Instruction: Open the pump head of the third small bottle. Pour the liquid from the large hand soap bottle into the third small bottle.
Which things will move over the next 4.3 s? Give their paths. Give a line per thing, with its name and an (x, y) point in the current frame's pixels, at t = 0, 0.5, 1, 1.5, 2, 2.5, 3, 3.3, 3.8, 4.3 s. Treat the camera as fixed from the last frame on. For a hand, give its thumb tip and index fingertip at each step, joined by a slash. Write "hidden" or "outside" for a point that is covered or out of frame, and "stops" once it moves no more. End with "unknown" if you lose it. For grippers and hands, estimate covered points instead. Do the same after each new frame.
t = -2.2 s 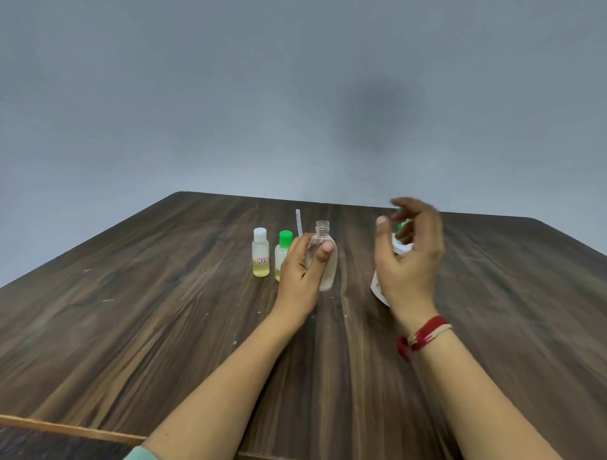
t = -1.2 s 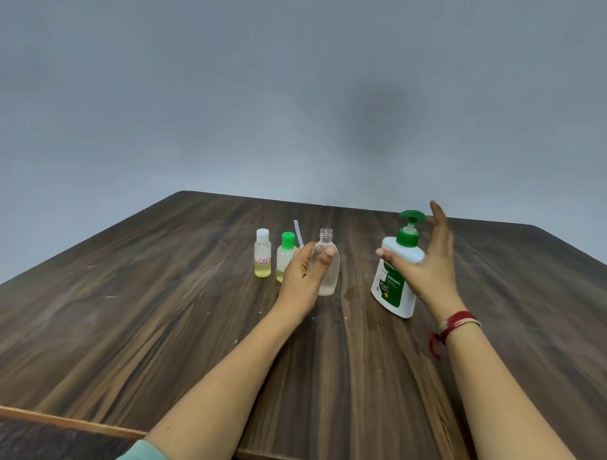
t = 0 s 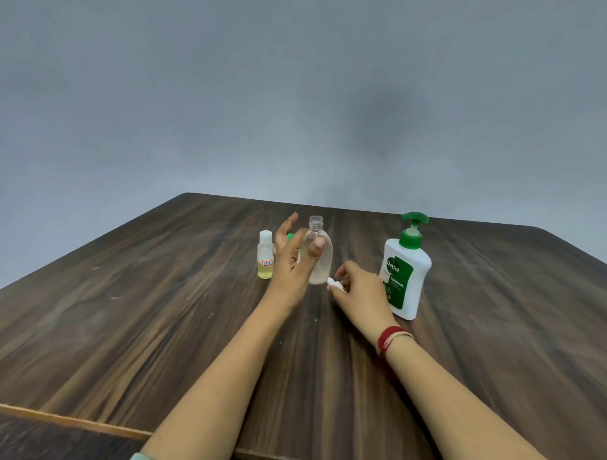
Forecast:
small clear plastic bottle: (318, 252) (312, 252) (323, 259) (327, 263) (325, 262) (324, 261) (333, 266) stops
small white pump head with tube: (334, 284) (326, 283) (347, 295) stops
white and green hand soap bottle: (405, 272) (405, 272) (405, 272) (399, 272) (390, 273) (386, 274) (375, 276) stops
left hand: (327, 242)/(328, 236) (322, 240)/(322, 231) (331, 248)/(328, 239) (335, 253)/(335, 245) (334, 251)/(334, 247) (334, 250)/(334, 248) (348, 255)/(344, 257) stops
right hand: (329, 283)/(335, 278) (327, 271)/(337, 269) (380, 239)/(439, 195) (384, 249)/(416, 209) (373, 250)/(415, 207) (373, 253)/(397, 207) (354, 262)/(362, 214) (346, 257)/(367, 212) (354, 259)/(379, 207) (353, 262)/(365, 210)

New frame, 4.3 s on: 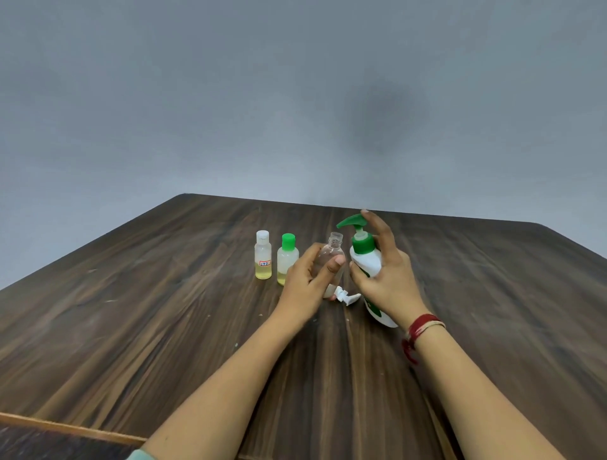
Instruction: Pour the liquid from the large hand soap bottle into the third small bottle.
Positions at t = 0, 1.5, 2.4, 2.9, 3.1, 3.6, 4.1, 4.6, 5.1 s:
right hand: (350, 261)/(362, 209) (354, 259)/(354, 212) (353, 257)/(354, 215) (352, 257)/(352, 214) (353, 257)/(359, 212) (352, 254)/(369, 208) (337, 255)/(357, 209) (339, 255)/(358, 214) (340, 254)/(356, 217)

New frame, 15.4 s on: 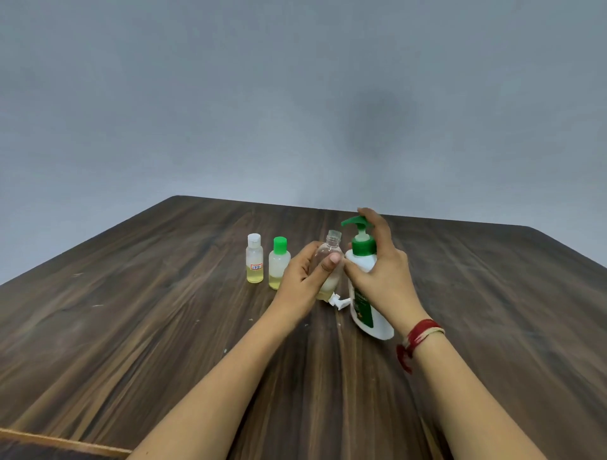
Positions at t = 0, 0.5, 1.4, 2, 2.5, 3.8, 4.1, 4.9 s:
white and green hand soap bottle: (367, 283) (361, 283) (355, 286) (356, 285) (355, 285) (363, 283) stops
right hand: (341, 256)/(357, 210) (347, 265)/(375, 208) (327, 266)/(346, 214) (326, 263)/(346, 214) (324, 263)/(341, 220) stops

